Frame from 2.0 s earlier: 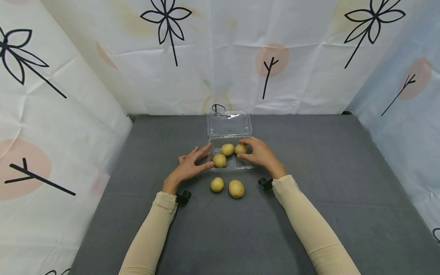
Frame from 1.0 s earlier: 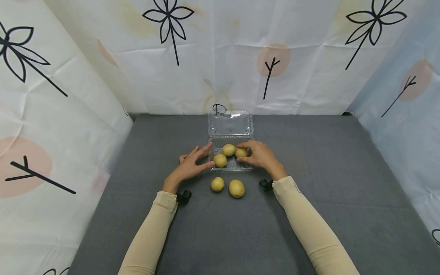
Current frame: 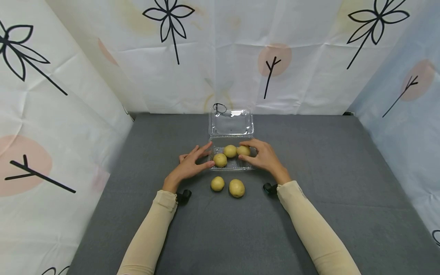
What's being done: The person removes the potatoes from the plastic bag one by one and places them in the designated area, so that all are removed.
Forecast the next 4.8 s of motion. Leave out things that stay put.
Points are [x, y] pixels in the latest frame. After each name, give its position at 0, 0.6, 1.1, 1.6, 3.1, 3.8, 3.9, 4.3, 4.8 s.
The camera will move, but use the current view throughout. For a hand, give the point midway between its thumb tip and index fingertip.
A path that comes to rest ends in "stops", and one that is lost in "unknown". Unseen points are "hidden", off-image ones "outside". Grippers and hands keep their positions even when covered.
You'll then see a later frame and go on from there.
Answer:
small yellow potato: [243, 151] [246, 152] [249, 155] [252, 165] [254, 183] stops
right hand: [239, 151] [242, 152] [245, 156] [249, 166] [249, 185] stops

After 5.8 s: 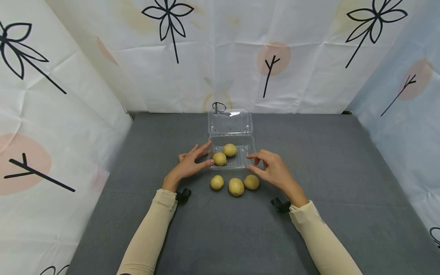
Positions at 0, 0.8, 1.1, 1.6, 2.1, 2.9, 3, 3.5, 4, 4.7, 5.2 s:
right hand: [246, 165] [234, 148] [230, 147] [227, 149] [226, 150] [226, 151] [226, 151] [225, 152] [226, 152] [229, 151] [233, 157]

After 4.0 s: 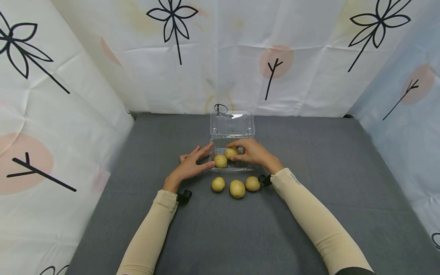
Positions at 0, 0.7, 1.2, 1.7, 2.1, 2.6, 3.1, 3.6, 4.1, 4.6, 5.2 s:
small yellow potato: [231, 154] [233, 153] [237, 158] [239, 163] [240, 169] [236, 182] [229, 195] [225, 203] stops
right hand: [228, 154] [231, 153] [235, 158] [238, 164] [238, 170] [233, 185] [225, 198] [221, 206] stops

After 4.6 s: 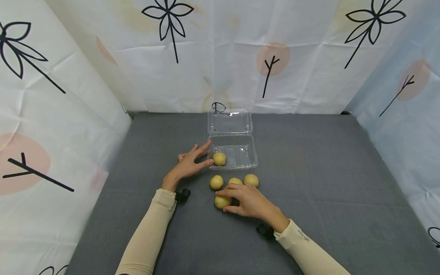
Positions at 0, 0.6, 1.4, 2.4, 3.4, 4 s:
right hand: [218, 204] [218, 204] [219, 200] [229, 178] [226, 155] [223, 152]

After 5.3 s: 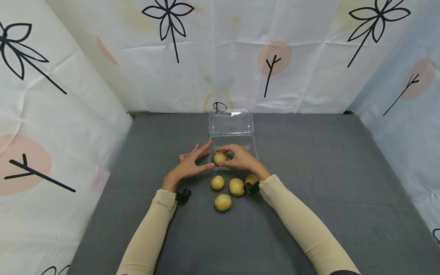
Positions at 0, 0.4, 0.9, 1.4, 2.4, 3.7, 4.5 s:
small yellow potato: [220, 159] [220, 159] [221, 159] [223, 157] [233, 162] [244, 207] [244, 206]
right hand: [217, 159] [216, 159] [217, 159] [220, 157] [231, 163] [241, 211] [241, 209]

